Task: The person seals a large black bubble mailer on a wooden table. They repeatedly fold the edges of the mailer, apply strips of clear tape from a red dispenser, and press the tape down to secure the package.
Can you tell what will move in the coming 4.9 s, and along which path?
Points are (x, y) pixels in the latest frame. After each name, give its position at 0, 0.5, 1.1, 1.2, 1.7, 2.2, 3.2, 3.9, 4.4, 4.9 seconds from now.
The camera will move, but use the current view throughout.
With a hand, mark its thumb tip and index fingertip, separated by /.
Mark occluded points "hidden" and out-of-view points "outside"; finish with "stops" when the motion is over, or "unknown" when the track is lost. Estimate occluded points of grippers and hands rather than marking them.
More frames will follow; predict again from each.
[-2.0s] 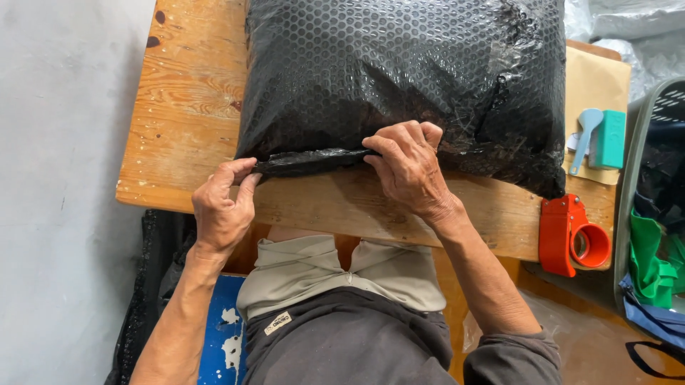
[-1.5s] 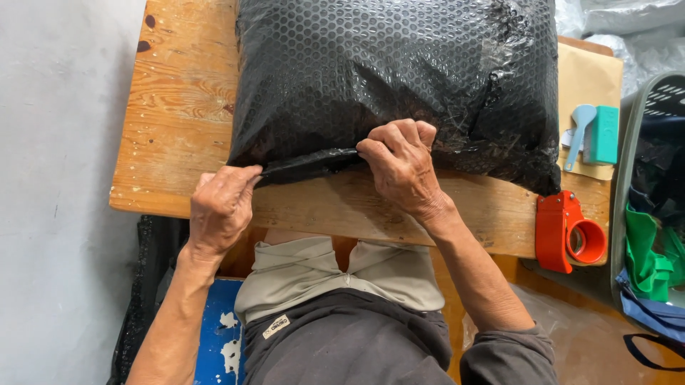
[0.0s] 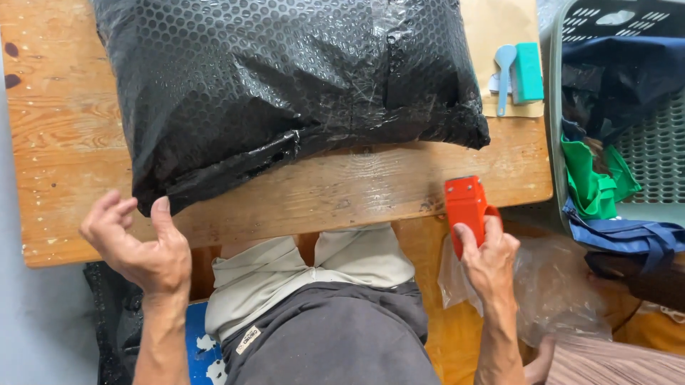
red tape dispenser: (470, 214) (346, 252) (332, 260) (333, 260) (334, 264) (345, 263) (507, 163) (504, 177) stops
clear tape strip: hidden hidden hidden hidden (298, 235) (327, 232) (337, 215) (322, 214) (333, 216) (255, 225)
left hand: (161, 199)/(139, 207) (297, 218)/(307, 198) (301, 220)/(289, 203) (302, 221)/(290, 204) (292, 215)/(281, 201) (328, 238)/(325, 223) (284, 232)/(327, 173) (331, 295)/(289, 190) (192, 219)/(144, 202) (155, 184)/(147, 183)
right hand: (460, 224)/(472, 225) (349, 267)/(350, 259) (328, 284)/(343, 271) (330, 285)/(345, 273) (329, 288)/(343, 280) (329, 276)/(342, 271) (477, 164)/(519, 162) (338, 217)/(343, 210) (343, 212)/(354, 209) (262, 224)/(261, 216)

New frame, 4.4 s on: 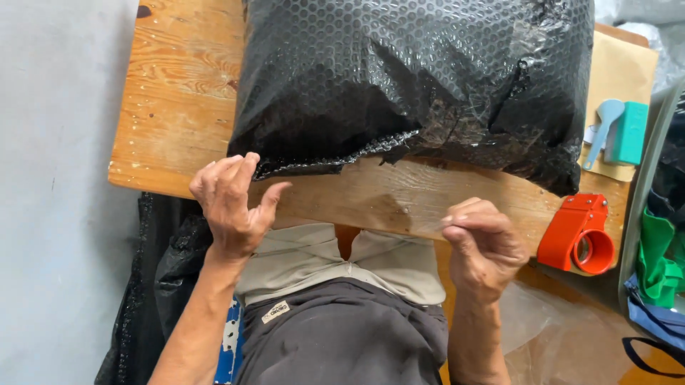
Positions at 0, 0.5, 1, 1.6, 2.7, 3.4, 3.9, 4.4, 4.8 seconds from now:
large black bubble mailer: (412, 70) (413, 64) (408, 65) (412, 71) (424, 74) (421, 72) (413, 67) (392, 66) (390, 60)
clear tape strip: (430, 225) (348, 210) (443, 118) (447, 91) (452, 79) (454, 78) (387, 124) (275, 151) (265, 140)
left hand: (290, 187)/(258, 158) (260, 143)/(254, 141) (263, 144)/(251, 132) (415, 151)/(392, 143) (317, 252)/(326, 242) (303, 169)/(289, 150) (270, 137)/(261, 130) (257, 136)/(248, 126) (252, 135)/(240, 123)
right hand: (443, 224)/(455, 224) (353, 211)/(356, 203) (423, 152)/(468, 124) (415, 130)/(463, 99) (407, 123)/(467, 91) (406, 123)/(467, 93) (381, 151)/(407, 129) (284, 149)/(285, 144) (267, 140)/(270, 136)

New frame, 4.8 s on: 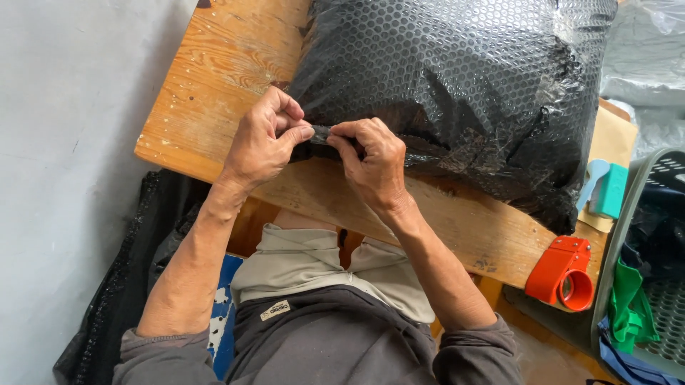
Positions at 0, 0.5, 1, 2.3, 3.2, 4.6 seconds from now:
large black bubble mailer: (449, 83) (448, 84) (451, 84) (456, 85) (458, 84) (487, 105)
clear tape strip: (320, 135) (319, 137) (327, 126) (327, 113) (327, 113) hidden
left hand: (308, 128)/(300, 115) (323, 147)/(301, 118) (323, 131)/(298, 115) (317, 101)/(291, 101) (327, 121)/(292, 96) (379, 157)/(367, 129)
right hand: (329, 133)/(333, 130) (325, 131)/(330, 127) (326, 128)/(375, 79) (312, 118)/(372, 58) (337, 106)/(369, 63) (510, 243)/(537, 237)

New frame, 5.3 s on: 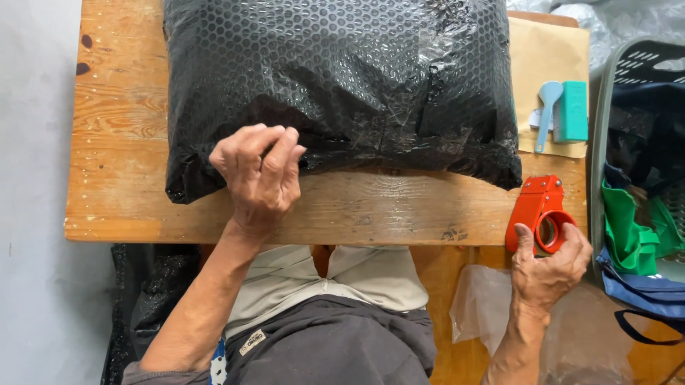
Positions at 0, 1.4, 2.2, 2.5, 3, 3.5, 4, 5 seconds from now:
red tape dispenser: (539, 216) (360, 273) (346, 265) (346, 273) (345, 273) (363, 296) (415, 267) (540, 206)
clear tape strip: hidden hidden hidden (321, 241) (326, 240) hidden hidden (369, 211)
left hand: (304, 147)/(298, 134) (347, 227)/(338, 206) (329, 224)/(320, 204) (323, 222)/(314, 203) (328, 229)/(318, 204) (351, 280)/(371, 264) (402, 370)/(426, 362) (265, 256)/(335, 183)
right hand: (516, 227)/(563, 225) (355, 296)/(360, 283) (336, 297)/(354, 279) (338, 300)/(354, 288) (337, 297)/(351, 285) (343, 309)/(358, 298) (403, 272)/(411, 266) (407, 217)/(405, 202)

